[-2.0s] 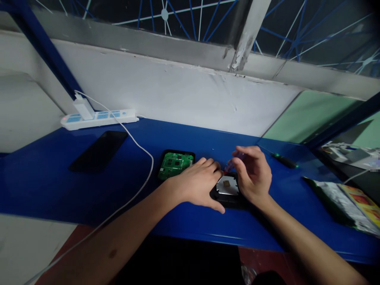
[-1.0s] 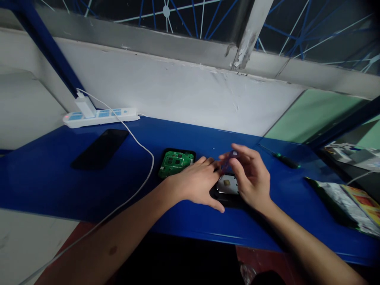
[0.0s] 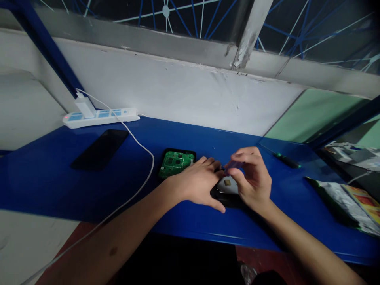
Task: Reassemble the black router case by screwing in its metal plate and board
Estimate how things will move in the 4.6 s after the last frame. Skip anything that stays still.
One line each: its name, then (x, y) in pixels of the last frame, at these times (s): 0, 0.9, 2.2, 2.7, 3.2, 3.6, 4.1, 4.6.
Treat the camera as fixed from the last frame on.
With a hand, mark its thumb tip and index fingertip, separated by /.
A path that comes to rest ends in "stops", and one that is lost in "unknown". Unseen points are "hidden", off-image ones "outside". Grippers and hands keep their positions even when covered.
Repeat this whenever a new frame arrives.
right hand: (229, 169)/(232, 159) (229, 167)/(234, 157) (230, 167)/(235, 158) (231, 166)/(232, 155) (234, 165)/(234, 152) (235, 164)/(235, 155) (234, 164)/(235, 151) (232, 164)/(234, 151)

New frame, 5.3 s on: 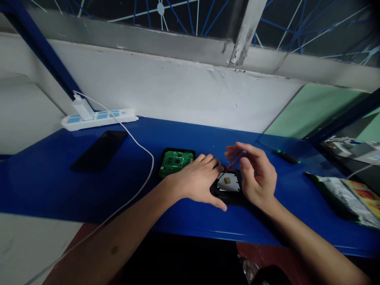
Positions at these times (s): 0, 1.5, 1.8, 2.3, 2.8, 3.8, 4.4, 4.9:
clear-handled screwdriver with red collar: (233, 162) (243, 142) (241, 143) (252, 158) (248, 162) hidden hidden hidden
silver metal plate with yellow pad: (228, 181) (228, 181) (228, 181) (228, 181) (228, 181) (226, 180) (228, 177) (229, 171)
left hand: (228, 212)/(223, 174) (222, 169)/(221, 156) (220, 164)/(219, 154) (224, 176)/(219, 163) (224, 205)/(222, 168) (222, 210)/(222, 171) (221, 211)/(223, 166) (226, 187)/(226, 163)
right hand: (241, 158)/(237, 143) (253, 138)/(255, 132) (251, 138)/(253, 132) (245, 146)/(244, 144) (243, 148)/(247, 143) (232, 194)/(229, 173) (234, 191)/(231, 170) (234, 186)/(233, 162)

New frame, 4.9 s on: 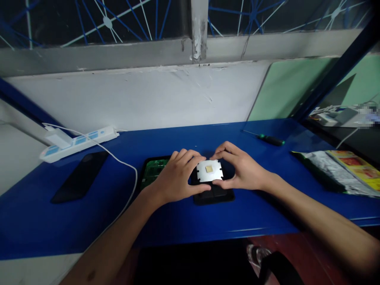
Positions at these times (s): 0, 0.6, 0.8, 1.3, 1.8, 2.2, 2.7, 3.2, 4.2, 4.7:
silver metal plate with yellow pad: (209, 170) (208, 166) (208, 166) (207, 163) (208, 165) (207, 170) (212, 172) (213, 178) (207, 162) (208, 162)
left hand: (208, 187)/(205, 162) (208, 175)/(203, 157) (206, 176)/(203, 157) (207, 174)/(202, 154) (203, 174)/(202, 155) (210, 179)/(204, 161) (220, 189)/(211, 159) (219, 188)/(218, 163) (206, 174)/(201, 153) (206, 174)/(201, 153)
right hand: (214, 185)/(211, 161) (214, 183)/(210, 153) (215, 181)/(211, 153) (215, 180)/(211, 152) (215, 182)/(212, 153) (211, 190)/(208, 158) (211, 192)/(203, 153) (209, 191)/(205, 162) (215, 177)/(215, 151) (215, 178)/(214, 151)

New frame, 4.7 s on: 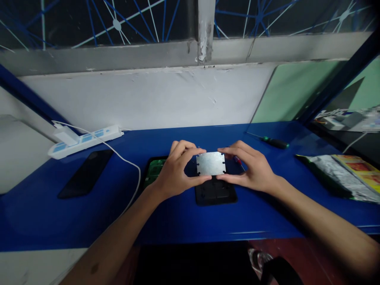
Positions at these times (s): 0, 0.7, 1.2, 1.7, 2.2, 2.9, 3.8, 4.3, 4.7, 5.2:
silver metal plate with yellow pad: (211, 163) (210, 164) (210, 171) (218, 176) (210, 167) (210, 165) (210, 170) (212, 179) stops
left hand: (209, 175)/(205, 153) (207, 174)/(205, 154) (212, 181)/(209, 161) (225, 191)/(218, 161) (213, 180)/(207, 158) (207, 176)/(204, 157) (207, 182)/(206, 164) (212, 192)/(207, 174) (215, 192)/(208, 175) (211, 175)/(208, 169)
right hand: (218, 178)/(218, 152) (218, 180)/(217, 154) (214, 189)/(213, 160) (212, 193)/(213, 166) (215, 180)/(210, 158) (219, 179)/(214, 155) (217, 184)/(213, 161) (221, 160)/(220, 153) (222, 159)/(220, 153) (225, 152)/(225, 149)

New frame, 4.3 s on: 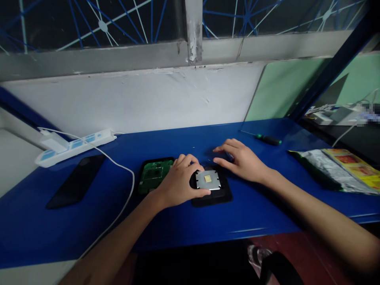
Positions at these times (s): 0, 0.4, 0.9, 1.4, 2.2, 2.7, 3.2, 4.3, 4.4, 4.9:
clear-handled screwdriver with red collar: hidden hidden hidden (227, 149) (220, 148) (216, 149) (216, 149) (228, 148) stops
left hand: (207, 193)/(203, 175) (210, 193)/(203, 176) (206, 176)/(203, 170) (190, 155)/(190, 158) (192, 158)/(192, 161) (195, 160)/(195, 163) (190, 154)/(195, 163) (215, 190)/(210, 174) (218, 195)/(210, 174) (222, 201)/(214, 175)
right hand: (215, 161)/(215, 154) (216, 159)/(215, 153) (219, 152)/(219, 149) (227, 152)/(225, 144) (226, 141)/(235, 135) (222, 145)/(233, 139) (221, 146)/(231, 140) (229, 137)/(234, 130) stops

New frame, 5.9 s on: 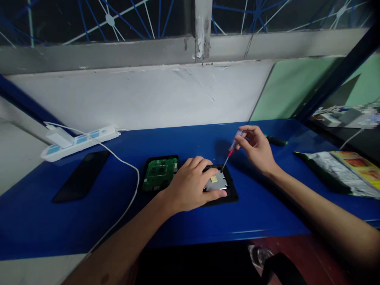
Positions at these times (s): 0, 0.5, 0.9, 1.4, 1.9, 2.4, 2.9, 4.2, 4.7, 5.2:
left hand: (226, 194)/(219, 173) (225, 193)/(218, 174) (225, 193)/(218, 174) (224, 192)/(218, 174) (225, 190)/(217, 176) (220, 185)/(216, 174) (212, 171)/(211, 173) (210, 171)/(213, 162) (205, 169)/(212, 167) (217, 191)/(214, 170)
right hand: (235, 136)/(241, 130) (235, 138)/(240, 132) (237, 136)/(242, 131) (237, 137)/(242, 131) (237, 137)/(244, 131) (238, 136)/(244, 130) (237, 137)/(242, 132) (243, 137)/(249, 128) (237, 141)/(241, 131) (237, 148)/(240, 131)

